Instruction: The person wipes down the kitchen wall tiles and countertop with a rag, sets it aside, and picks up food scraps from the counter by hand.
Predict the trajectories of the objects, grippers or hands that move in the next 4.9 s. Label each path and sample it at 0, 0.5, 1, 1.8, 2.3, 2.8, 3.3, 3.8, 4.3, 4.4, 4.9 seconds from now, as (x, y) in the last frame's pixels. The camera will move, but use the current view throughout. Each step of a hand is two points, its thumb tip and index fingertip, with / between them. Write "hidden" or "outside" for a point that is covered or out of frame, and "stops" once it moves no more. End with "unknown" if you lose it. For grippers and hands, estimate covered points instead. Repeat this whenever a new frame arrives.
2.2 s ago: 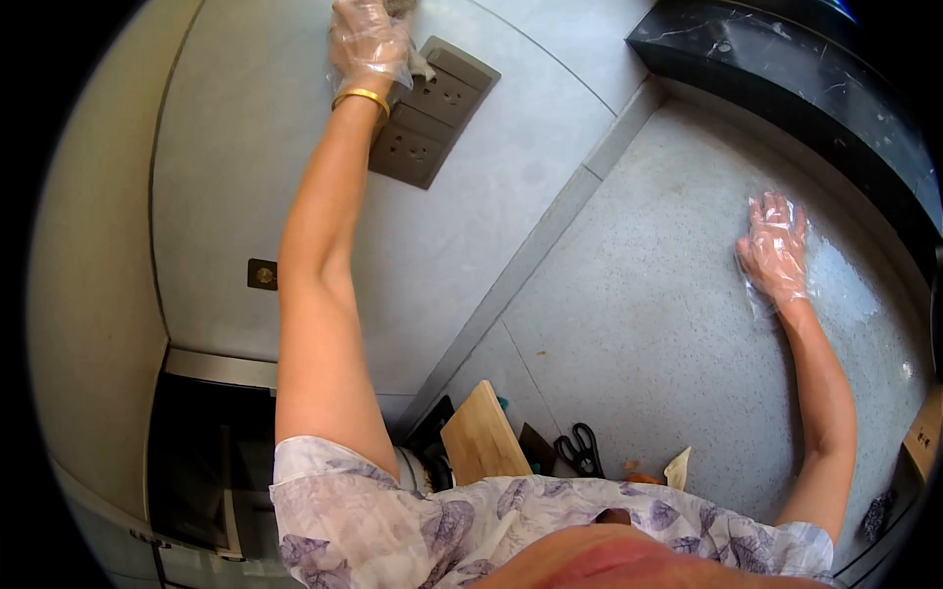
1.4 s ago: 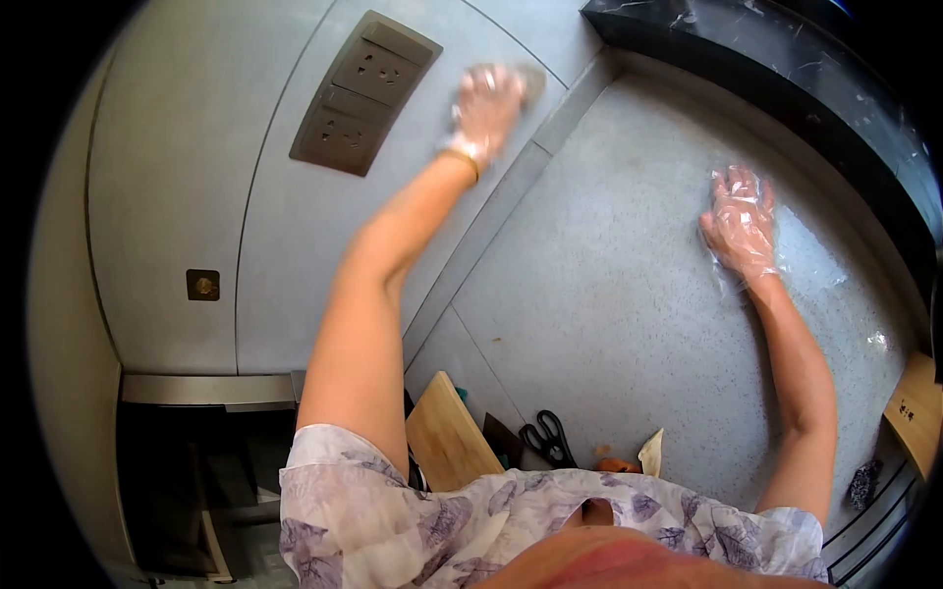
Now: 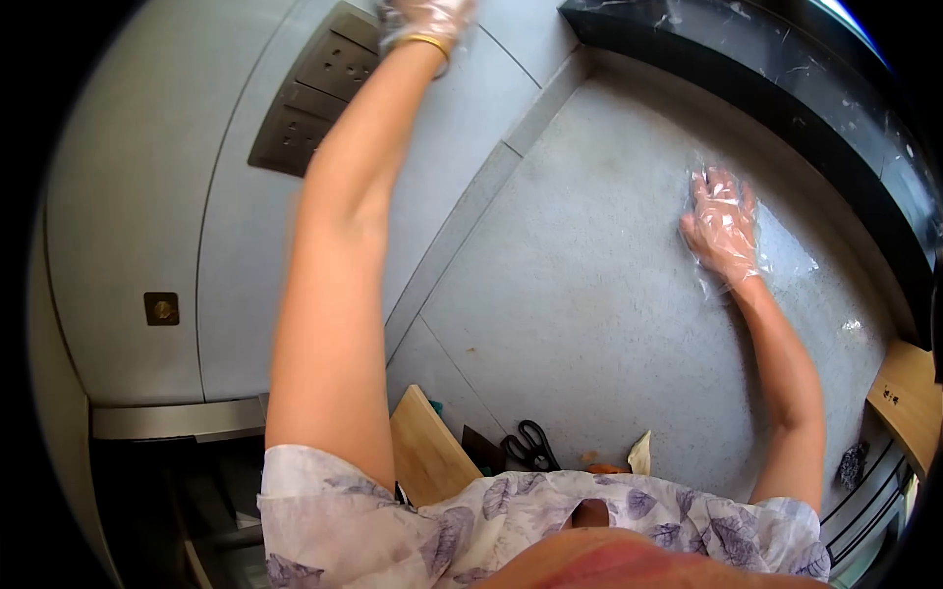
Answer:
grey-beige cleaning rag: (495, 52) (518, 89) (476, 151) (420, 248) (503, 94) (359, 219) (492, 101) (390, 294) (490, 107) (471, 117) (327, 316)
left hand: outside (508, 100)/(528, 83) (555, 22)/outside (415, 264)/(437, 245) (501, 114)/(529, 93) (359, 233)/(374, 217) (493, 123)/(492, 99) (387, 303)/(408, 286) (492, 126)/(501, 105) (470, 143)/(483, 119) (314, 334)/(302, 307)

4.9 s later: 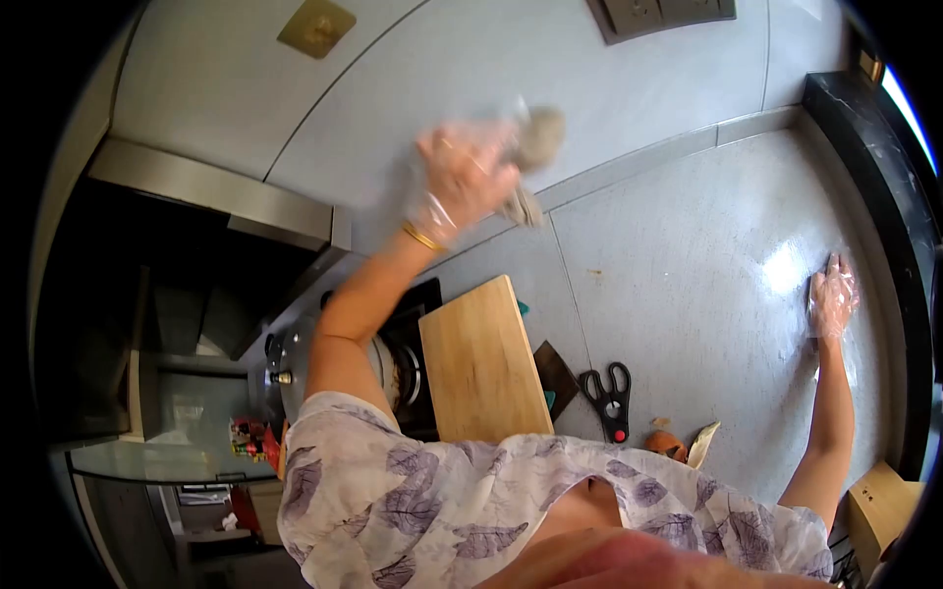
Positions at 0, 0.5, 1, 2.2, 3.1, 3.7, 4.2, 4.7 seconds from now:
grey-beige cleaning rag: (530, 155) (536, 160) (379, 74) (415, 199) (350, 176) (185, 131) (282, 195) (151, 156)
left hand: (494, 164)/(511, 128) (522, 171)/(551, 155) (382, 104)/(381, 67) (412, 206)/(407, 201) (362, 187)/(331, 186) (177, 153)/(174, 126) (263, 197)/(258, 197) (141, 149)/(138, 144)
right hand: (826, 277)/(839, 255) (826, 277)/(838, 255) (827, 277)/(838, 256) (828, 269)/(837, 249) (828, 270)/(839, 252) (826, 265)/(838, 249) (820, 259)/(832, 244) (816, 259)/(828, 243)

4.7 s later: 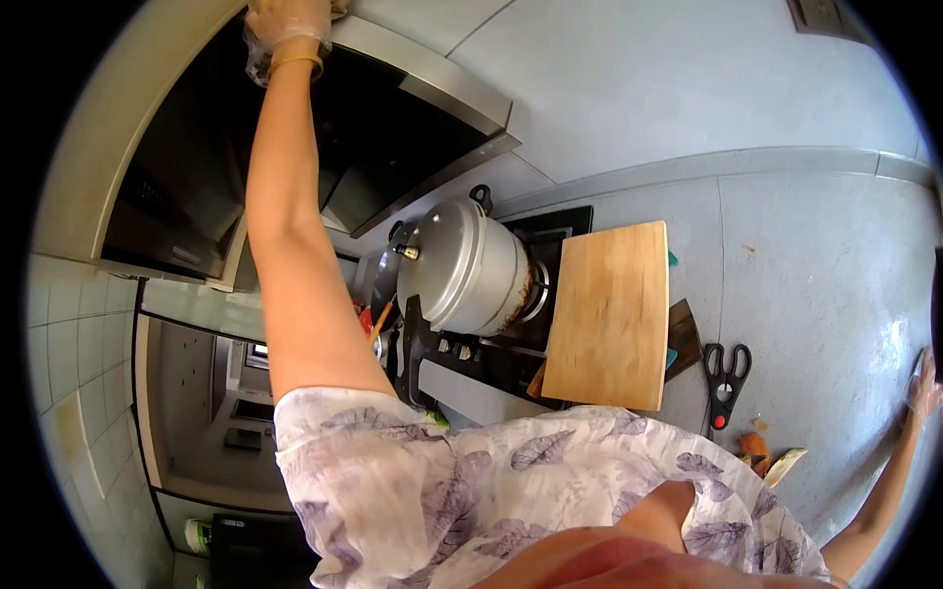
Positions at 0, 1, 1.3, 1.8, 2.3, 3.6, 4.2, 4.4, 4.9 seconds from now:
grey-beige cleaning rag: (327, 9) (546, 160) (581, 128) (528, 75) (590, 123) (664, 78) (656, 179) (539, 165) (673, 130)
left hand: (316, 0)/outside (536, 152)/(521, 144) (578, 122)/(541, 110) (546, 99)/(500, 80) (585, 134)/(545, 110) (652, 91)/(658, 71) (641, 178)/(636, 157) (546, 162)/(527, 165) (667, 133)/(644, 118)

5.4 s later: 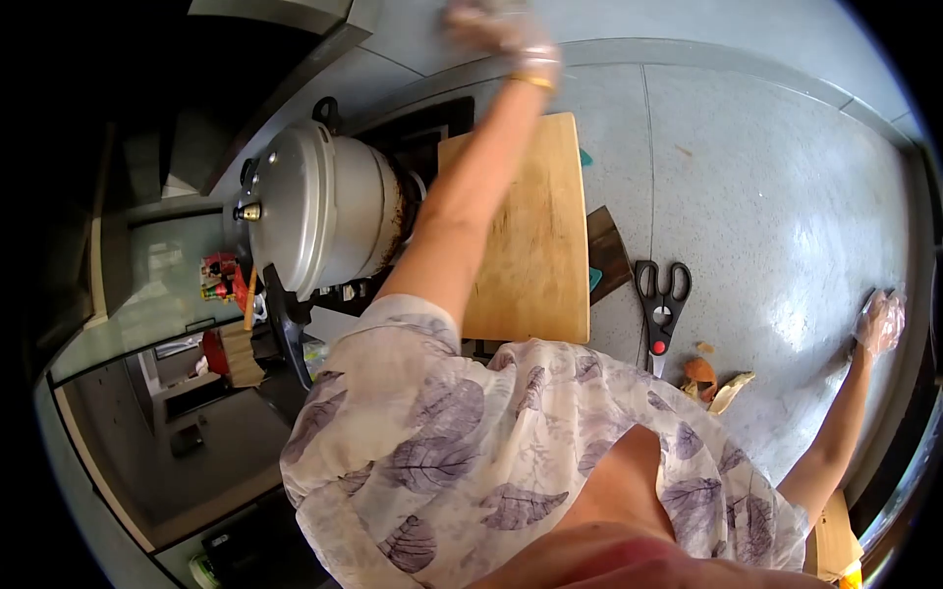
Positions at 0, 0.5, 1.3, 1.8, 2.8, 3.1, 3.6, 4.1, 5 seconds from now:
grey-beige cleaning rag: (498, 12) (429, 91) (587, 81) (514, 71) (600, 67) (774, 153) (754, 160) stops
wooden cutting board: (520, 236) (520, 236) (520, 236) (544, 234) (557, 234) (529, 217) stops
left hand: outside/(462, 7) (440, 92)/(427, 98) (588, 92)/(583, 75) (534, 85)/(525, 80) (617, 70)/(609, 78) (787, 173)/(775, 156) (524, 77)/(487, 84) (517, 79)/(490, 83) (581, 72)/(546, 76)
right hand: (882, 297)/(888, 301) (885, 294)/(895, 293) (884, 293)/(891, 297) (880, 293)/(887, 299) (882, 290)/(889, 296) (878, 288)/(888, 293) (767, 152)/(785, 125) (766, 153)/(788, 131) (766, 154)/(788, 133)

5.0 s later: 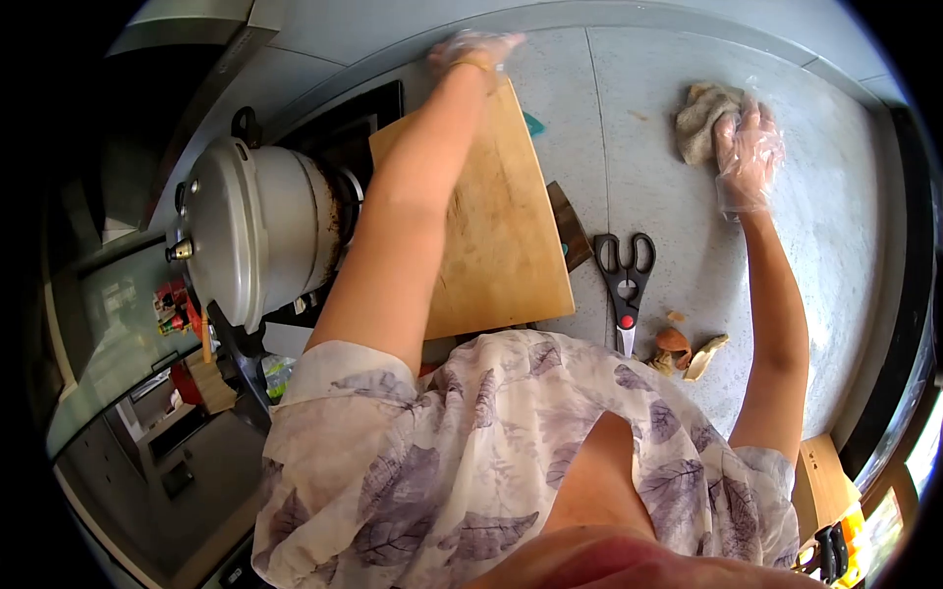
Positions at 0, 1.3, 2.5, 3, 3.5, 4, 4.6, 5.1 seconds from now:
grey-beige cleaning rag: (709, 121) (418, 46) outside (584, 5) outside (703, 86) (716, 88) (715, 87)
left hand: (516, 41)/(478, 48) (479, 187)/(460, 200) (497, 221)/(487, 221) (490, 219)/(477, 220) (493, 220)/(481, 219) outside/(574, 14) outside outside
right hand: (726, 114)/(750, 92) (433, 53)/(417, 30) outside (579, 25)/(563, 10) outside (703, 80)/(706, 72) (730, 92)/(728, 85) (729, 95)/(727, 84)

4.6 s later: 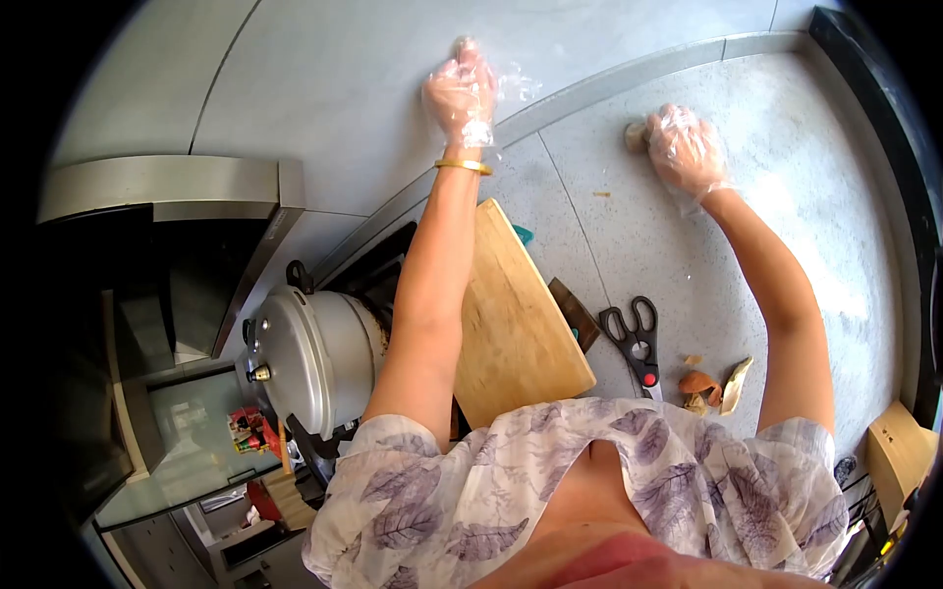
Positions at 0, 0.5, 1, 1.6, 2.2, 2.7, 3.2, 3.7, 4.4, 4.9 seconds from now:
grey-beige cleaning rag: (650, 137) (649, 136) (637, 109) (512, 108) (495, 139) (538, 98) (775, 43) (737, 34) hidden hidden
left hand: (471, 48)/(485, 84) (472, 48)/(492, 80) (461, 151)/(473, 179) (441, 218)/(453, 246) (431, 237)/(446, 262) (449, 234)/(456, 257) (535, 206)/(524, 236) (540, 177)/(526, 183) (546, 174)/(528, 176) (546, 171)/(530, 172)
right hand: (661, 133)/(660, 127) (662, 137)/(659, 126) (649, 110)/(645, 100) (516, 111)/(506, 96) (488, 153)/(477, 151) (549, 125)/(546, 121) (783, 42)/(781, 35) (746, 50)/(740, 26) (864, 95)/(865, 88) unknown

